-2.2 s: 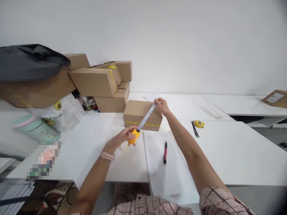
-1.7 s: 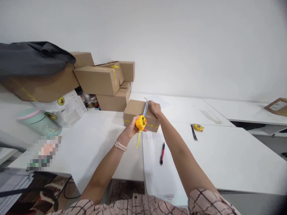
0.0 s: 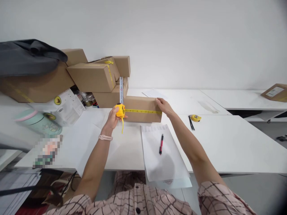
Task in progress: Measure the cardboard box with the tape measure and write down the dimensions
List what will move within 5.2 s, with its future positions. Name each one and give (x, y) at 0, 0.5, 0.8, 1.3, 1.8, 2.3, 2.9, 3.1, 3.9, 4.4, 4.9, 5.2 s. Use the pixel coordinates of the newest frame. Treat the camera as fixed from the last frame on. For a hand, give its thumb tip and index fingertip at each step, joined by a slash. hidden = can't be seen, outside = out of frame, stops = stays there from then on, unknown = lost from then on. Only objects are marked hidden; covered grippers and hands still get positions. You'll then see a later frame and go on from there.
yellow tape measure with yellow strap: (120, 111) (133, 121) (143, 132) (146, 135) (139, 139) (136, 164) (141, 169) (142, 158) (122, 137) stops
red and black pen: (161, 144) (161, 144) (161, 144) (161, 144) (161, 144) (161, 144) (161, 144) (161, 144) (168, 130) (165, 129) stops
left hand: (120, 107)/(123, 106) (135, 120)/(134, 113) (145, 131)/(145, 125) (148, 134)/(147, 128) (138, 138)/(141, 129) (137, 169)/(139, 153) (143, 177)/(144, 154) (144, 165)/(141, 144) (143, 141)/(144, 133) (156, 141)/(158, 137) stops
right hand: (156, 99)/(156, 99) (154, 94)/(151, 96) (154, 94)/(152, 97) (149, 93)/(151, 98) (150, 93)/(152, 99) (164, 110)/(155, 110) (166, 127)/(170, 138) (147, 140)/(152, 148) (167, 132)/(167, 128) (156, 127)/(158, 131) (158, 127)/(162, 130) (157, 127)/(161, 130)

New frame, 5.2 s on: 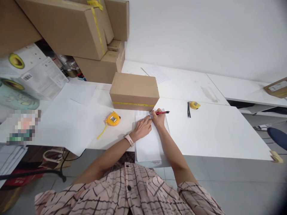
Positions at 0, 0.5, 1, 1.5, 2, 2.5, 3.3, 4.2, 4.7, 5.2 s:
yellow tape measure with yellow strap: (113, 119) (113, 119) (113, 119) (113, 119) (113, 119) (113, 119) (113, 119) (113, 119) (115, 119) (135, 127)
red and black pen: (161, 113) (160, 113) (161, 113) (161, 113) (161, 113) (161, 113) (161, 113) (159, 131) (157, 140) (157, 140)
left hand: (150, 125)/(151, 121) (150, 125)/(151, 121) (149, 125)/(151, 121) (149, 125)/(151, 121) (149, 125)/(151, 121) (149, 125)/(151, 121) (149, 125)/(151, 121) (149, 125)/(152, 121) (120, 123)/(115, 113) (134, 127)/(138, 117)
right hand: (153, 111)/(156, 115) (153, 112)/(156, 115) (153, 112)/(157, 115) (154, 112)/(157, 115) (154, 112)/(157, 115) (154, 112)/(157, 115) (155, 112)/(158, 115) (158, 123)/(155, 120) (161, 127)/(157, 122) (149, 122)/(145, 122)

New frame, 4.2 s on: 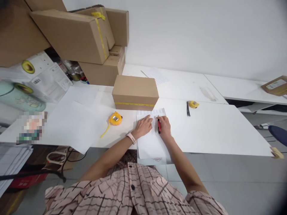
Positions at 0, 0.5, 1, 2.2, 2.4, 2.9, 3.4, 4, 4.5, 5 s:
yellow tape measure with yellow strap: (115, 119) (117, 119) (136, 124) (107, 81) (106, 81) (104, 81) (114, 102) (138, 109) (140, 108) (115, 107)
red and black pen: (159, 125) (157, 132) stops
left hand: (150, 124)/(152, 120) (122, 123)/(117, 113) (136, 124)/(139, 116) (106, 74)/(108, 75) (105, 74)/(107, 75) (103, 75)/(106, 77) (113, 104)/(117, 95) (138, 103)/(142, 105) (143, 100)/(144, 104) (118, 107)/(113, 101)
right hand: (159, 122)/(156, 119) (161, 126)/(157, 122) (150, 119)/(146, 120) (154, 85)/(155, 87) (153, 86)/(154, 90) (154, 86)/(155, 91) (159, 77)/(157, 82) (141, 73)/(140, 78) (139, 76)/(139, 80) (159, 83)/(156, 84)

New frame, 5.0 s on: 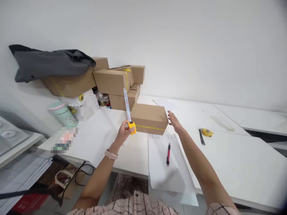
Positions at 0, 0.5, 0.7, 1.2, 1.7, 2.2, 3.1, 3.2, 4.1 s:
cardboard box with yellow tape stripe: (149, 119) (150, 117) (148, 114) (148, 114) (147, 115) (143, 121) (139, 120) stops
yellow tape measure with yellow strap: (131, 127) (130, 113) (140, 123) (147, 143) (148, 145) (138, 161) (150, 160) (151, 155) (151, 149)
left hand: (135, 127)/(131, 122) (133, 111)/(130, 110) (144, 124)/(141, 117) (150, 142)/(150, 137) (151, 146)/(151, 138) (142, 167)/(141, 150) (151, 167)/(152, 145) (152, 162)/(154, 142) (154, 150)/(158, 141)
right hand: (169, 110)/(167, 111) (162, 106)/(163, 108) (161, 103)/(159, 106) (159, 101)/(158, 106) (155, 102)/(158, 107) (151, 112)/(155, 112) (164, 147)/(164, 152) (162, 148)/(161, 151) (173, 151)/(168, 147)

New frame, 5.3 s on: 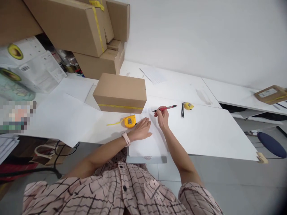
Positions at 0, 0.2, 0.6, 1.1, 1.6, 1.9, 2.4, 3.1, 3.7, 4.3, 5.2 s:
red and black pen: (165, 109) (159, 109) (158, 110) (157, 110) (158, 110) (158, 110) (159, 110) (158, 110) (159, 110) (160, 110) (157, 124)
left hand: (151, 133)/(151, 123) (153, 129)/(152, 119) (153, 128)/(151, 117) stops
right hand: (158, 110)/(158, 110) (153, 109)/(153, 109) (153, 110)/(154, 113) (151, 110)/(153, 113) (152, 110)/(153, 113) (152, 110)/(154, 113) (152, 110)/(154, 113) (152, 110)/(154, 112) (153, 110)/(155, 113) (153, 110)/(155, 112) (156, 123)/(152, 118)

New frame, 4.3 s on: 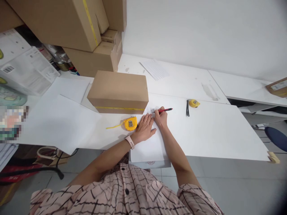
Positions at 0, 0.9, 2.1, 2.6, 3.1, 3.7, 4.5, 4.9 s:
cardboard box with yellow tape stripe: (118, 93) (118, 93) (118, 93) (119, 95) (120, 100) (101, 106) stops
yellow tape measure with yellow strap: (130, 124) (130, 124) (88, 89) (86, 79) (88, 82) (75, 83) (96, 114) (126, 118)
red and black pen: (163, 110) (160, 125) (149, 138) stops
left hand: (156, 129)/(155, 118) (149, 132)/(151, 130) (85, 83)/(87, 81) (82, 70)/(83, 73) (85, 73)/(82, 73) (72, 74)/(75, 78) (89, 116)/(98, 103) (123, 115)/(129, 115)
right hand: (156, 110)/(158, 113) (160, 124)/(155, 119) (156, 85)/(160, 85) (147, 86)/(150, 86) (147, 87)/(150, 87) (147, 88)/(151, 91) (152, 71)/(152, 78) (126, 71)/(130, 74)

